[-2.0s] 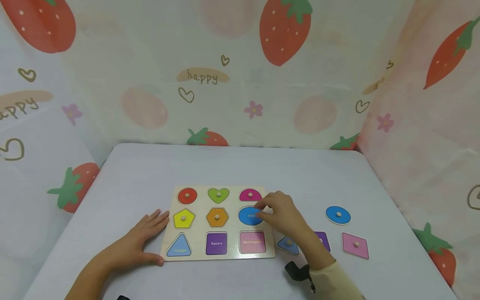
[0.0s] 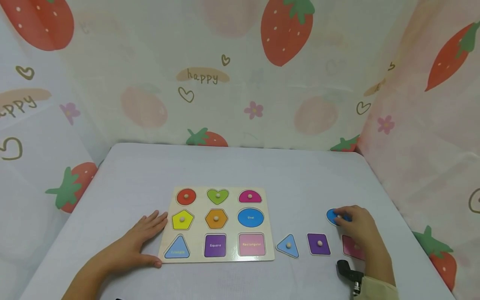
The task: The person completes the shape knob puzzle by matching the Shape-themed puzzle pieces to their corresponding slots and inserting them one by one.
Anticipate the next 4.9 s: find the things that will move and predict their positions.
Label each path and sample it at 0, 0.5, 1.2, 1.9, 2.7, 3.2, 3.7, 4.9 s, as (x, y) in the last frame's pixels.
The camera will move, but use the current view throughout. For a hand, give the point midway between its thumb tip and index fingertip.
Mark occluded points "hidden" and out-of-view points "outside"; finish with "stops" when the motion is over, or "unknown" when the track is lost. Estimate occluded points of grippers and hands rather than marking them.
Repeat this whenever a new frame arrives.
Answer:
blue oval puzzle piece: (338, 217) (339, 218) (335, 214) (320, 202) (258, 197) (251, 210) (250, 216) (250, 217)
right hand: (326, 211) (328, 212) (327, 209) (311, 197) (255, 194) (247, 206) (245, 211) (247, 213)

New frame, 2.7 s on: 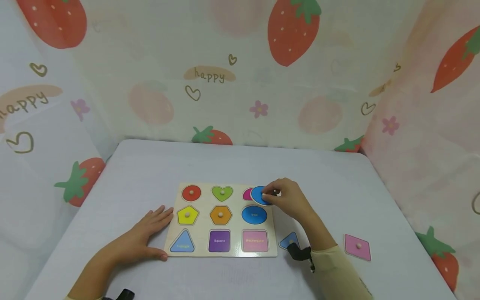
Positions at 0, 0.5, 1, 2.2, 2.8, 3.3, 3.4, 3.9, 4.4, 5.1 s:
blue oval puzzle piece: (263, 195) (255, 207) (254, 213) stops
light blue triangle puzzle piece: (290, 242) (290, 242) (290, 242) (290, 242) (290, 242) (290, 242) (290, 242) (291, 244) (291, 244) (285, 232)
right hand: (259, 192) (251, 203) (249, 209) (251, 210) (269, 221) (281, 229) (281, 230) (283, 236) (283, 237) (276, 227)

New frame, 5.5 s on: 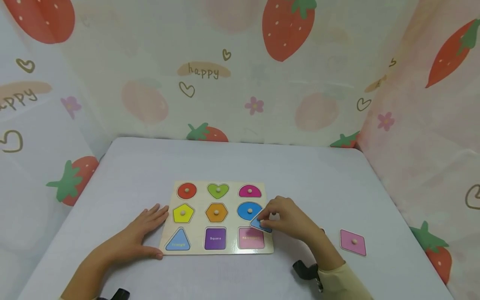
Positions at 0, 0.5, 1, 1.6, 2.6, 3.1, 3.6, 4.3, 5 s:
light blue triangle puzzle piece: (262, 222) (235, 220) (210, 219) (187, 229) (177, 240) stops
right hand: (255, 218) (230, 216) (206, 217) (186, 224) (176, 236) (177, 234) (202, 219) (262, 214) (300, 224)

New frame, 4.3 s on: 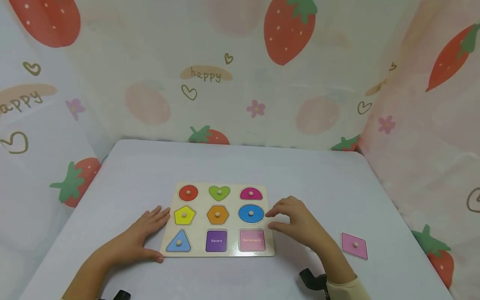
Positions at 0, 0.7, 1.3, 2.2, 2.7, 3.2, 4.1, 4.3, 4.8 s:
purple square puzzle piece: (318, 241) (318, 241) (319, 241) (319, 242) (314, 237) (297, 228) (244, 223) (234, 224) (217, 229)
right hand: (263, 217) (301, 227) (306, 231) (308, 235) (305, 230) (288, 221) (240, 218) (230, 219) (214, 224)

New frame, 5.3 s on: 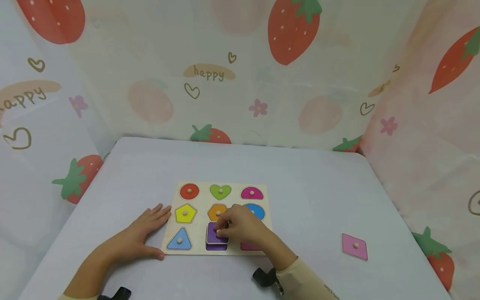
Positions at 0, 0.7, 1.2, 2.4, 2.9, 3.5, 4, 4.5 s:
right hand: (215, 228) (213, 233) (213, 233) (253, 218) (294, 217) (319, 224) (323, 231) (333, 233)

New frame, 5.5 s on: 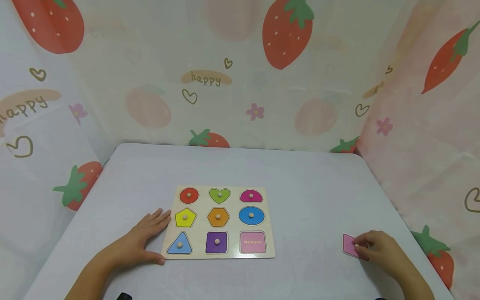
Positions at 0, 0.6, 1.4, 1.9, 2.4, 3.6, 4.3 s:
pink rectangle puzzle piece: (355, 247) (345, 238) (315, 229) (296, 226) (280, 227) (254, 237) (252, 241)
right hand: (343, 240) (333, 232) (307, 222) (290, 220) (274, 221) (251, 229) (247, 234)

